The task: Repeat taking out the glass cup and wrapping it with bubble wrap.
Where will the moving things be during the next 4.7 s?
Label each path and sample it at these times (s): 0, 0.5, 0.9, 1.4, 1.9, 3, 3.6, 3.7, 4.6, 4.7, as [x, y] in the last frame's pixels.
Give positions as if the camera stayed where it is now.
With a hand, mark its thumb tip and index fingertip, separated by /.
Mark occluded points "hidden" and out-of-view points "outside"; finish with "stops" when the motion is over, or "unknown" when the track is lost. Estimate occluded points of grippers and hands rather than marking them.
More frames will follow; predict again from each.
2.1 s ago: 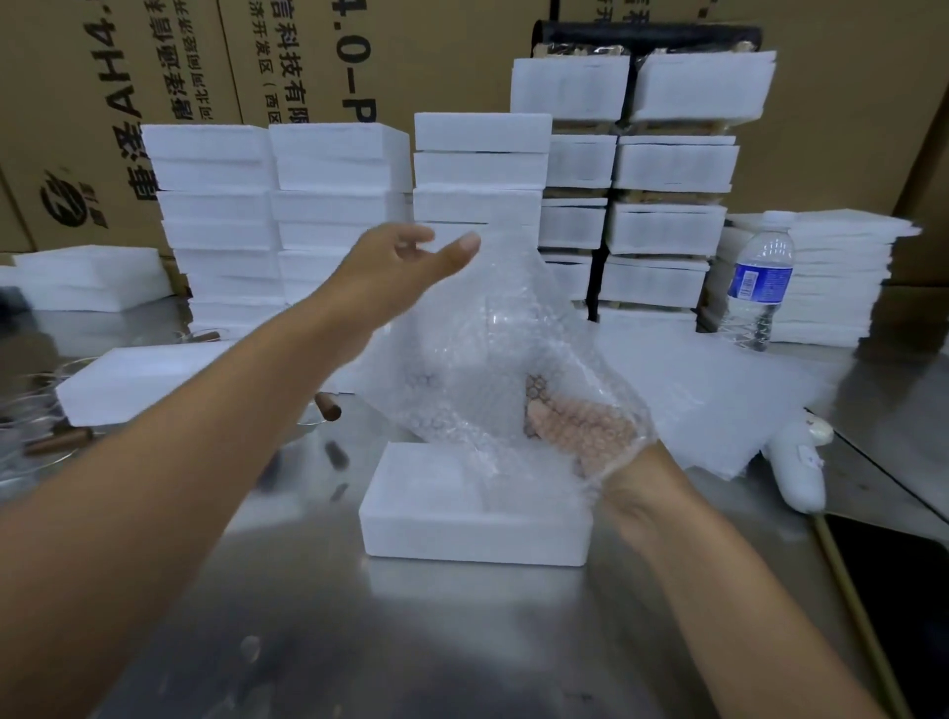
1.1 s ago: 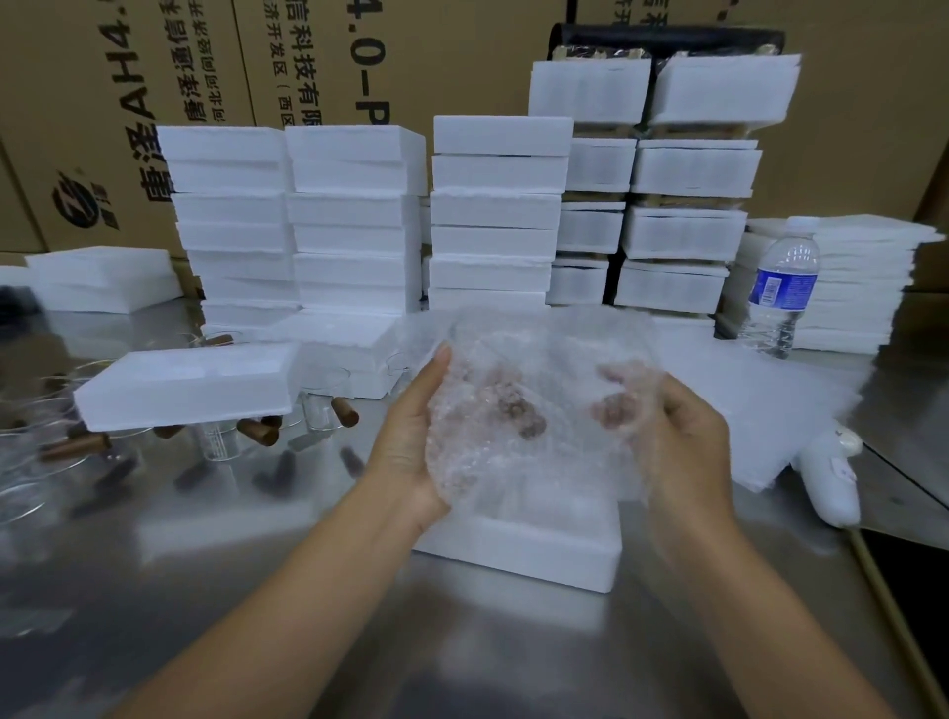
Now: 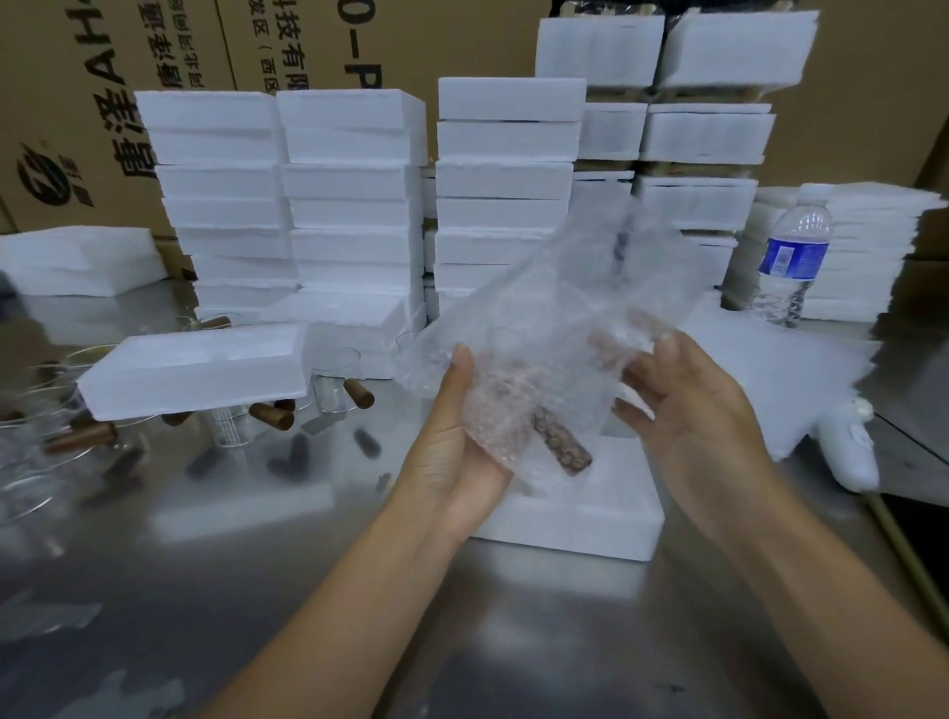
glass cup with wooden handle: [507, 397] [510, 390] [543, 389] [527, 395] [539, 420] [537, 423] [572, 449] [560, 435] [544, 421] [534, 412]
bubble wrap bag: [552, 344] [529, 319] [565, 332] [554, 328] [554, 364] [542, 400] [578, 435] [568, 423] [545, 415] [535, 407]
left hand: [478, 339]/[521, 339] [456, 344]/[528, 337] [525, 389]/[541, 347] [559, 433]/[525, 339] [569, 429]/[553, 387] [591, 438]/[570, 373] [600, 483]/[582, 413] [598, 474]/[567, 409] [598, 461]/[552, 342] [580, 439]/[544, 365]
right hand: [655, 333]/[621, 322] [562, 411]/[556, 379] [629, 370]/[624, 368] [603, 381]/[608, 381] [614, 358]/[595, 380] [568, 406]/[566, 376] [553, 441]/[575, 392] [556, 423]/[567, 380] [569, 390]/[528, 414] [598, 372]/[544, 375]

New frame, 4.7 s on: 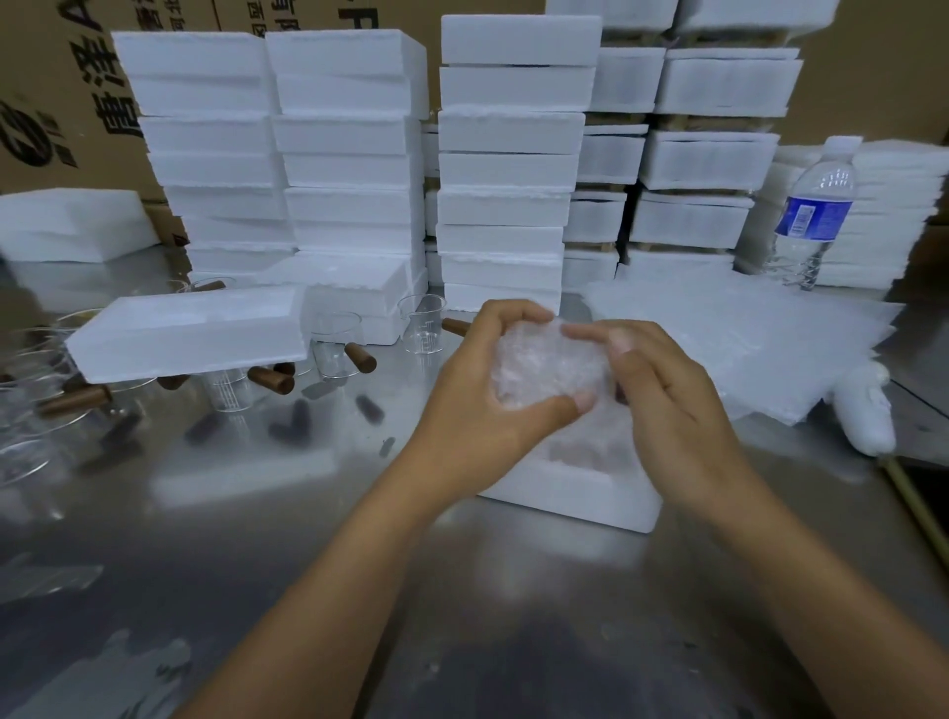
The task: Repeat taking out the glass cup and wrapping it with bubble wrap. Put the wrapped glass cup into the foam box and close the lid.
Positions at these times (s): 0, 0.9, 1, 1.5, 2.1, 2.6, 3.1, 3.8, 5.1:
glass cup with wooden handle: [546, 371] [505, 408] [506, 410] [506, 410] [506, 410] [506, 410] [506, 410] hidden hidden
bubble wrap bag: [546, 368] [511, 406] [510, 407] [513, 407] [513, 411] [513, 411] [513, 411] hidden hidden
white foam box lid: [190, 332] [190, 332] [190, 332] [190, 332] [180, 330] [198, 308] [636, 229] [564, 378] [552, 415]
left hand: [595, 398]/[559, 320] [501, 388]/[505, 318] [473, 360]/[479, 316] [465, 370]/[467, 350] [311, 357]/[287, 305] [300, 340]/[332, 273] [578, 209]/[488, 131] [405, 338]/[421, 378] [433, 377]/[453, 344]
right hand: [617, 326]/[558, 330] [553, 409]/[539, 394] [558, 399]/[554, 387] [570, 401]/[575, 414] [595, 373]/[583, 373] [607, 366]/[594, 368] [655, 327]/[630, 313] [642, 342]/[617, 362] [620, 372]/[607, 367]

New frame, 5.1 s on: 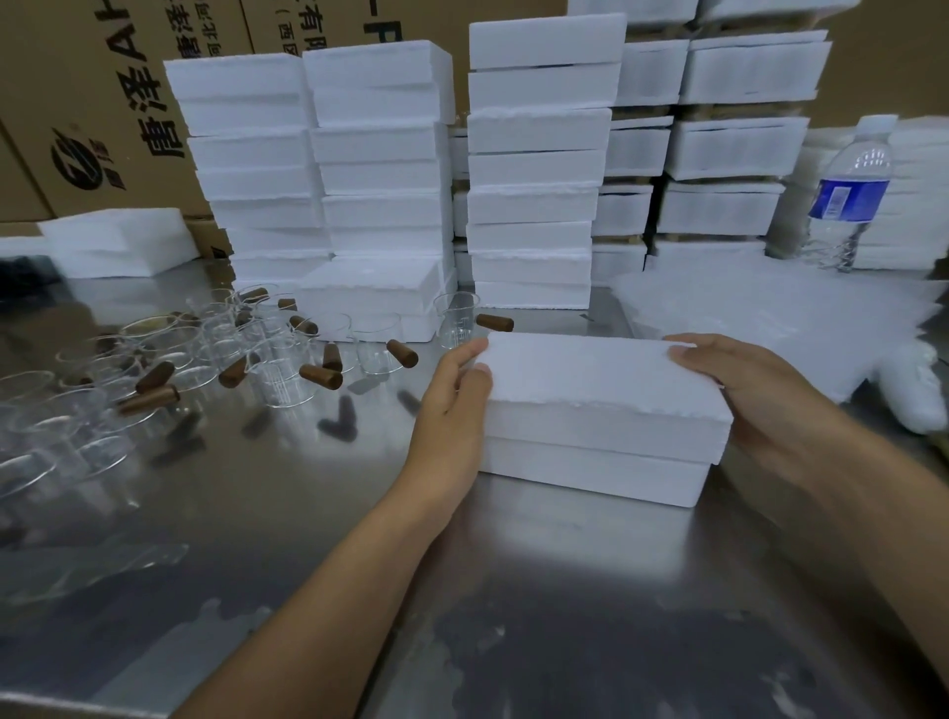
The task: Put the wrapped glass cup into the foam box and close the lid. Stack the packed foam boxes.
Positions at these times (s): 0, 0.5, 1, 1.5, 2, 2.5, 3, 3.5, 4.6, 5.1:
white foam box base: [593, 470] [593, 470] [574, 441] [604, 412] [599, 404] [541, 363] [511, 318] [521, 317] stops
white foam box lid: [601, 394] [599, 390] [582, 366] [606, 346] [601, 342] [546, 312] [515, 278] [525, 278] stops
glass cup with wooden handle: [460, 319] [460, 319] [460, 319] [457, 322] [431, 355] [424, 360] [429, 355] stops
white foam box base: [368, 325] [368, 325] [368, 325] [368, 325] [368, 325] [368, 325] [368, 325] [368, 325] [356, 329] [345, 229]
white foam box lid: [369, 285] [369, 285] [369, 285] [369, 285] [369, 285] [369, 285] [369, 285] [369, 285] [358, 285] [350, 178]
left hand: [479, 366]/[497, 334] [484, 350]/[493, 329] [447, 297]/[455, 285] [466, 304]/[466, 303] [432, 333]/[436, 340] [418, 353]/[425, 334] [425, 370]/[427, 314] [413, 369]/[424, 307] [408, 367]/[419, 310] [406, 392]/[415, 342]
right hand: [661, 356]/[646, 351] [687, 299]/[692, 268] [600, 447]/[576, 382] [631, 414]/[654, 348] [625, 402]/[651, 340] [560, 351]/[584, 296] [532, 301]/[541, 265] [426, 262]/[426, 245] [349, 286]/[402, 303] [359, 186]/[397, 220]

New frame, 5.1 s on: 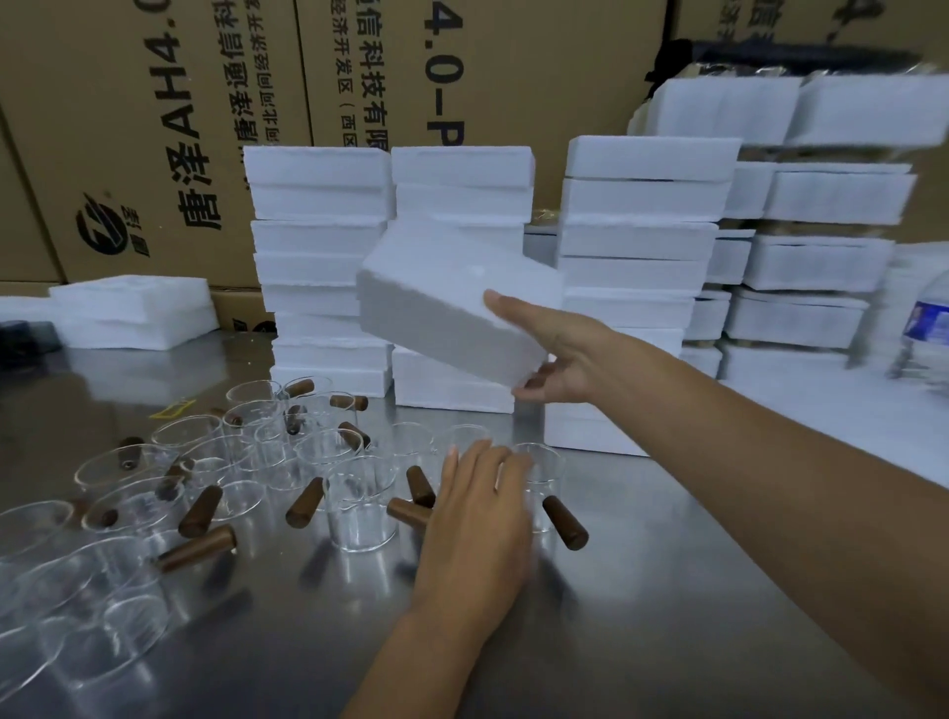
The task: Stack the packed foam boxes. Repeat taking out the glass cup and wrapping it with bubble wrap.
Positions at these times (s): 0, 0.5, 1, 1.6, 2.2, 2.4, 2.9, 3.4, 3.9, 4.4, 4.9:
glass cup with wooden handle: [532, 480] [532, 480] [532, 480] [532, 480] [532, 480] [530, 487] [553, 445] [641, 451] [603, 468] [618, 477] [601, 454]
white foam box base: [449, 338] [790, 533] outside [833, 676] stops
white foam box lid: [463, 285] [802, 457] [882, 613] [546, 500] [372, 664] [383, 660] [395, 646] stops
bubble wrap bag: hidden hidden hidden hidden hidden hidden hidden hidden [919, 453] [922, 456] [765, 550]
left hand: [511, 533]/[523, 471] [638, 516]/[604, 402] [838, 683]/[849, 525] [593, 559]/[519, 507] [387, 642]/[170, 677] [399, 642]/[249, 619] [420, 635]/[348, 609] [711, 445]/[663, 428] [640, 460]/[647, 443] [648, 460]/[668, 447] [704, 473]/[636, 407]
right hand: [478, 296]/[502, 328] [885, 515]/[817, 513] outside/[912, 634] outside/[900, 600] [621, 538]/[632, 491] [566, 511]/[599, 551] [603, 451]/[629, 515] [784, 450]/[734, 508] [847, 484]/[865, 462] [872, 494]/[872, 507] [698, 536]/[703, 537]

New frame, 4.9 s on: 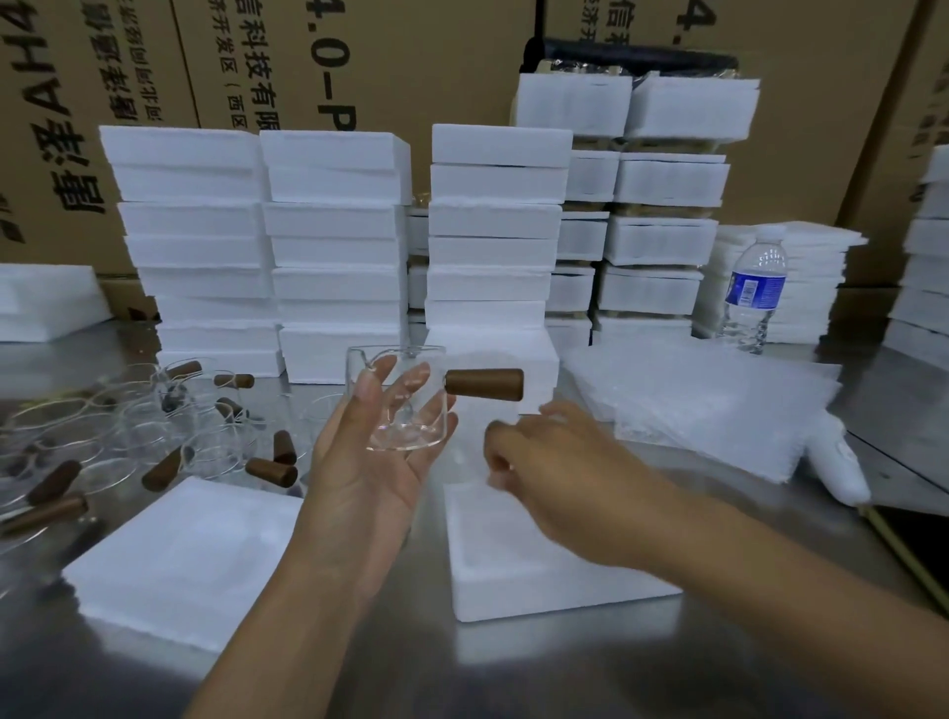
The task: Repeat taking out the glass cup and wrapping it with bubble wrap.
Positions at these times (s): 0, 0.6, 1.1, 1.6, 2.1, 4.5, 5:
glass cup with wooden handle: [403, 397] [450, 412] [548, 375] [555, 369] [572, 356] [481, 433] [392, 407]
bubble wrap bag: [512, 460] [497, 498] [497, 498] [502, 487] [517, 461] [562, 460] [466, 377]
left hand: [382, 383]/[410, 353] [461, 414]/[449, 354] [539, 482]/[504, 419] [484, 480]/[479, 463] [441, 427]/[450, 437] [496, 425]/[485, 393] [394, 391]/[419, 372]
right hand: [481, 458]/[486, 459] [521, 435]/[523, 399] [602, 405]/[595, 383] [611, 404]/[604, 380] [618, 392]/[608, 365] unknown

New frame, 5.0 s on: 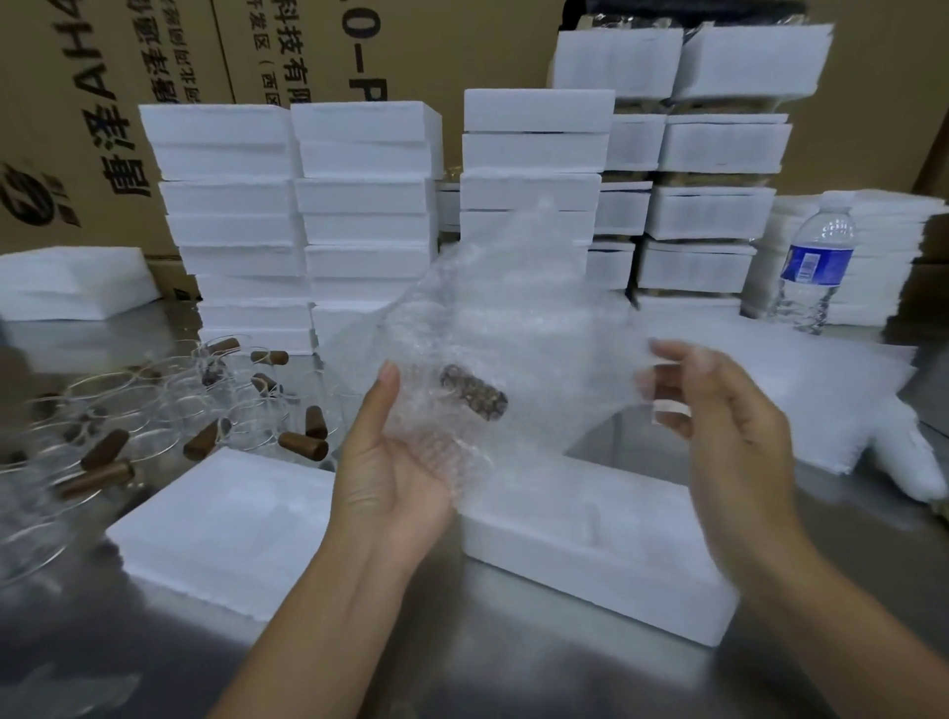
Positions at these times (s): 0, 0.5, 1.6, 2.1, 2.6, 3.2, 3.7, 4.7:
glass cup with wooden handle: [420, 383] [475, 397] [519, 417] [523, 429] [548, 463] [569, 473] [556, 470] [551, 473]
bubble wrap bag: [497, 348] [560, 347] [558, 346] [571, 355] [629, 385] [589, 434] [565, 442] [559, 469]
left hand: [421, 363]/[448, 347] [471, 396]/[483, 341] [520, 403]/[502, 357] [577, 458]/[516, 363] [609, 508]/[560, 445] [614, 506]/[589, 403] [602, 504]/[577, 421] [597, 512]/[556, 443]
right hand: [700, 343]/[639, 345] [635, 386]/[609, 387] [609, 407]/[588, 404] [613, 409]/[590, 405] [622, 401]/[622, 391] [582, 443]/[566, 409] [577, 451]/[575, 413] [562, 443]/[553, 431]

